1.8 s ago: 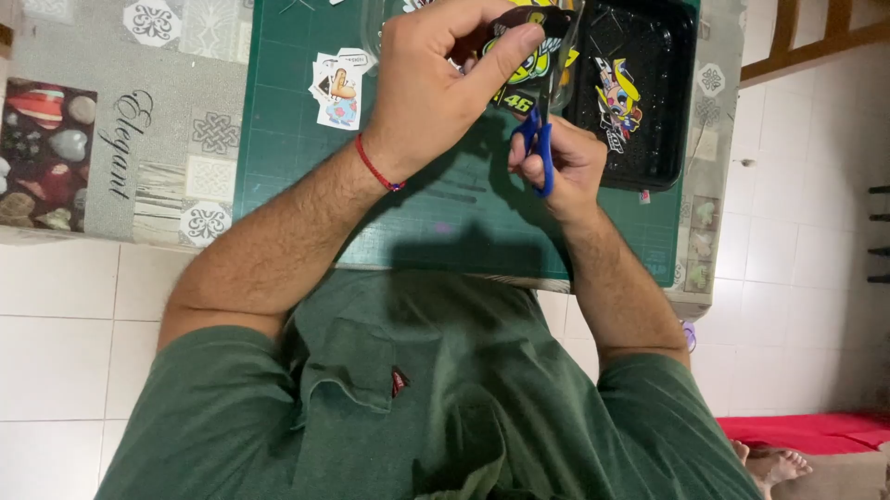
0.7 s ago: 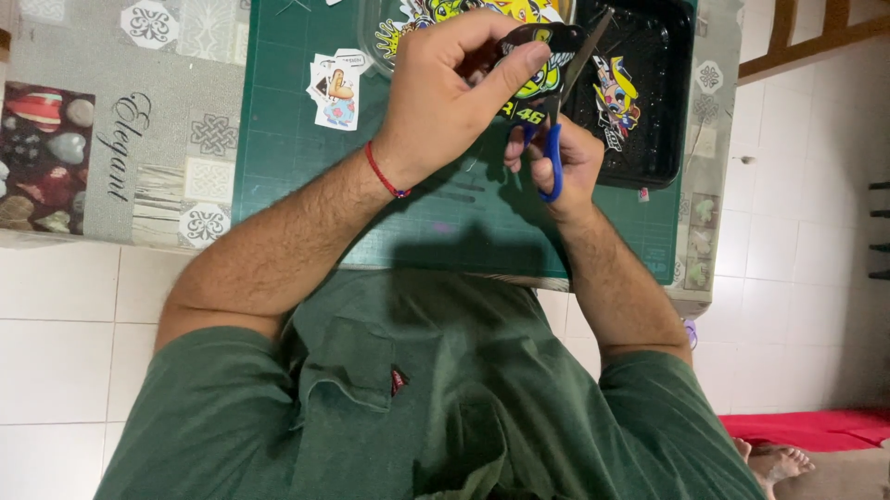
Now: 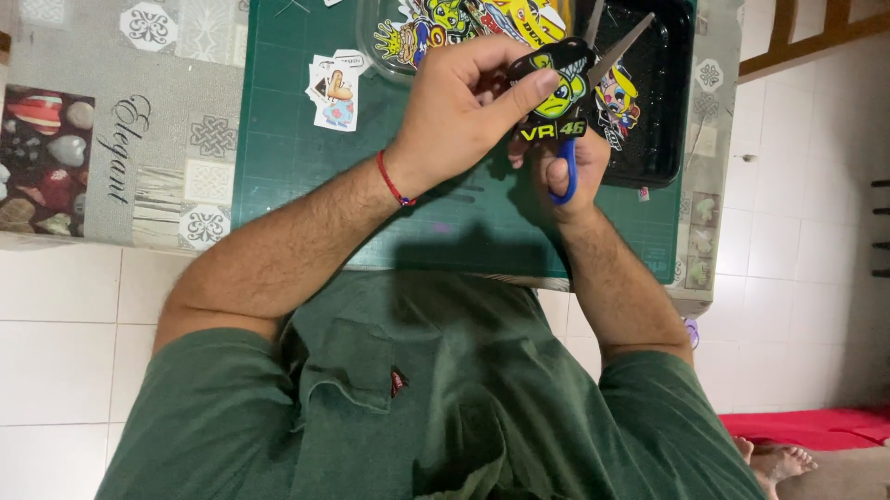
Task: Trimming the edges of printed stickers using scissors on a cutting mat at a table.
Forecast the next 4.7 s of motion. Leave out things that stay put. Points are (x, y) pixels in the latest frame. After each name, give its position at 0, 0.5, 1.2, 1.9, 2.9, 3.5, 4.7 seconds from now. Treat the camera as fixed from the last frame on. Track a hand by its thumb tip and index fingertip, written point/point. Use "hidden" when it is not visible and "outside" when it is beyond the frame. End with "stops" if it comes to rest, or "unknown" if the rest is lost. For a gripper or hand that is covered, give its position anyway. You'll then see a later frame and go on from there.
black and green VR46 sticker: (555, 87) (556, 87) (563, 92) (557, 85) (544, 71) (539, 66) (545, 80)
left hand: (557, 79)/(539, 98) (554, 74)/(534, 98) (560, 84)/(537, 109) (551, 75)/(522, 100) (543, 58)/(521, 80) (536, 44)/(508, 67) (536, 63)/(535, 71)
right hand: (558, 167)/(528, 139) (553, 164)/(529, 150) (551, 157)/(526, 145) (548, 156)/(525, 140) (546, 153)/(525, 140) (540, 154)/(521, 142) (546, 160)/(522, 134)

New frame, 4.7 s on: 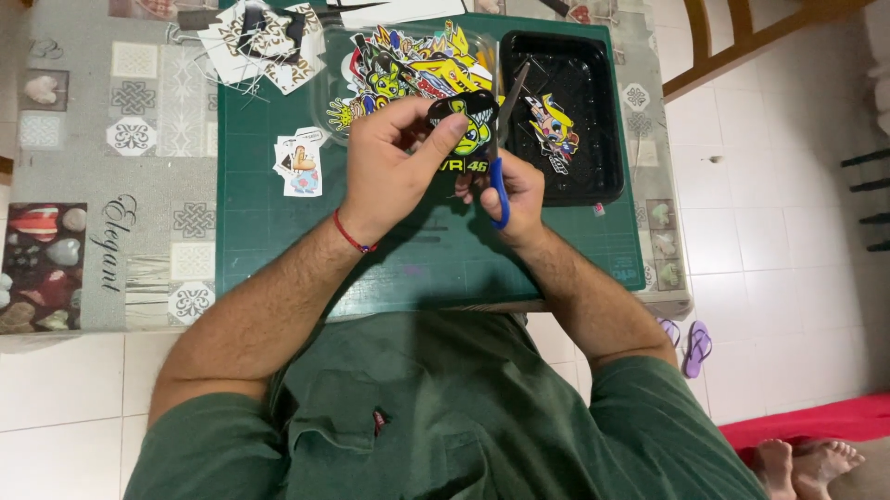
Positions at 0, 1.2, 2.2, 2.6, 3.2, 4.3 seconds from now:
blue-handled scissors: (494, 150) (505, 149) (503, 147) (566, 132) (530, 129) (653, 75)
black and green VR46 sticker: (466, 131) (461, 138) (439, 122) (451, 128) (475, 175) (596, 117)
thin white sticker trimming: hidden hidden hidden hidden (499, 125) (450, 188)
left hand: (455, 119)/(456, 124) (470, 128)/(460, 139) (447, 106)/(441, 120) (450, 113)/(449, 104) (488, 166)/(501, 149) (453, 114)/(473, 97)
right hand: (485, 195)/(465, 176) (496, 195)/(469, 167) (491, 200)/(476, 151) (549, 196)/(524, 132) (549, 185)/(517, 151) (608, 104)/(627, 79)

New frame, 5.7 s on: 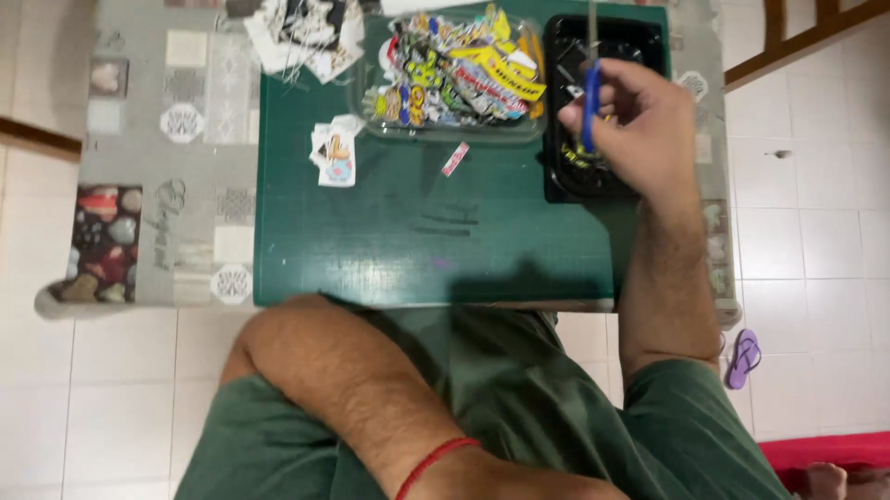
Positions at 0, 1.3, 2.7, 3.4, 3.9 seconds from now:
blue-handled scissors: (591, 72) (513, 73) (513, 77) (576, 78) (567, 94)
yellow Dunlop sticker: (506, 74) (510, 47) (502, 82) (533, 64) (533, 64)
left hand: (576, 435)/(613, 369) (664, 416)/(660, 443) (459, 70)/(463, 61) (492, 73)/(473, 59) (476, 66)/(455, 41)
right hand: (563, 112)/(576, 75) (512, 111)/(516, 84) (522, 113)/(522, 77) (535, 146)/(555, 64) (533, 166)/(541, 83)

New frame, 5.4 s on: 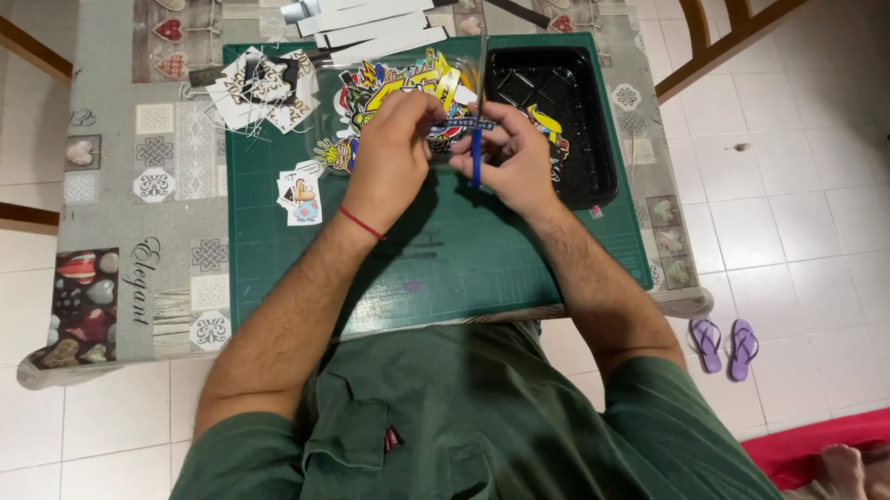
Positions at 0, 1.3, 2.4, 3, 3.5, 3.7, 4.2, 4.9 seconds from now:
blue-handled scissors: (478, 117) (440, 136) (521, 102) (469, 133) (492, 120) (492, 118) (450, 146) (437, 155)
long blue Renthal sticker: (463, 124) (426, 139) (431, 130) (448, 150) (474, 118) (471, 115) (409, 79) (403, 79)
left hand: (416, 116)/(442, 117) (423, 131)/(428, 110) (419, 129)/(424, 105) (441, 147)/(432, 110) (464, 163)/(456, 142) (458, 161)/(452, 129) (411, 119)/(411, 114) (412, 126)/(404, 114)
right hand: (449, 164)/(470, 104) (442, 176)/(450, 174) (491, 142)/(512, 92) (463, 180)/(465, 142) (465, 151)/(488, 112) (466, 152)/(489, 109) (450, 199)/(439, 150) (440, 202)/(428, 191)

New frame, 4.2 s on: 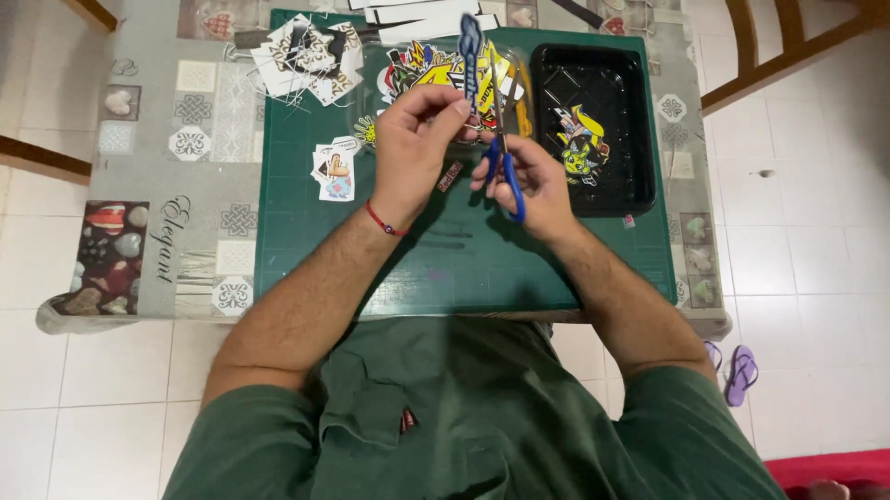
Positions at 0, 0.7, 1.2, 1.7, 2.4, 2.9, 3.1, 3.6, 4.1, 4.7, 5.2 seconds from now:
blue-handled scissors: (499, 136) (484, 144) (485, 144) (482, 145) (483, 145) (483, 145) (482, 146) (485, 144) (486, 147) stops
long blue Renthal sticker: (470, 62) (466, 61) (471, 62) (467, 63) (468, 66) (468, 69) (468, 69) (477, 70) (489, 69) (515, 78) (515, 80)
left hand: (465, 104)/(466, 99) (468, 111)/(461, 98) (470, 112)/(464, 99) (466, 109)/(461, 101) (467, 111)/(462, 101) (466, 111)/(461, 100) (465, 111)/(461, 100) (474, 114)/(475, 105) (464, 108)/(469, 118) (467, 123)/(466, 137) (467, 124)/(468, 138)
right hand: (494, 190)/(486, 140) (483, 192)/(469, 180) (480, 192)/(467, 175) (479, 193)/(467, 151) (479, 191)/(466, 170) (476, 190)/(467, 181) (477, 190)/(468, 146) (477, 187)/(468, 149) (481, 192)/(474, 149) (493, 200)/(472, 166) (493, 200)/(473, 165)

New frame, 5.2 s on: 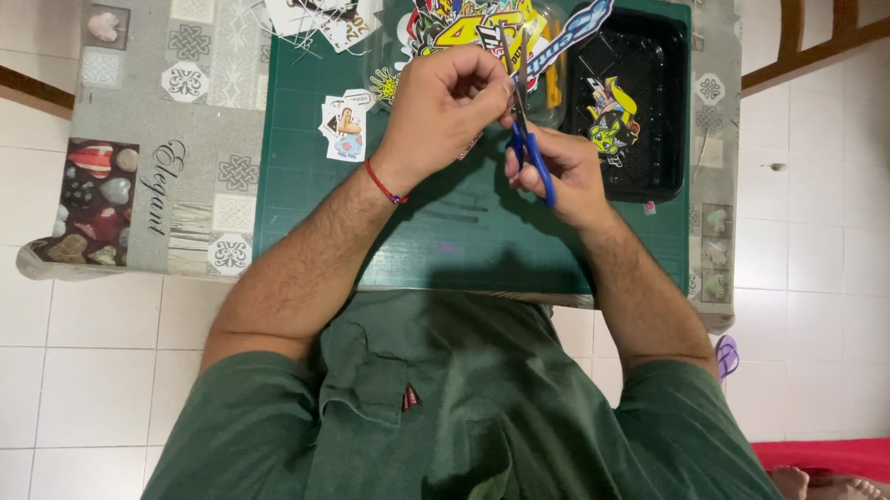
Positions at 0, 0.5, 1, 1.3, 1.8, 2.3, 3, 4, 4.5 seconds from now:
long blue Renthal sticker: (567, 37) (568, 36) (564, 35) (565, 37) (511, 44) (508, 44) (512, 47) (511, 51) (518, 60)
left hand: (505, 85)/(505, 101) (506, 83)/(506, 97) (511, 83)/(508, 97) (510, 76)/(505, 83) (517, 87)/(510, 97) (522, 85)/(515, 96) (508, 87)/(505, 97) (508, 71)/(504, 80) (514, 81)/(505, 96)
right hand: (522, 174)/(501, 132) (522, 173)/(503, 131) (520, 171)/(502, 134) (516, 174)/(502, 134) (521, 172)/(505, 129) (522, 169)/(506, 159) (521, 172)/(508, 126) stops

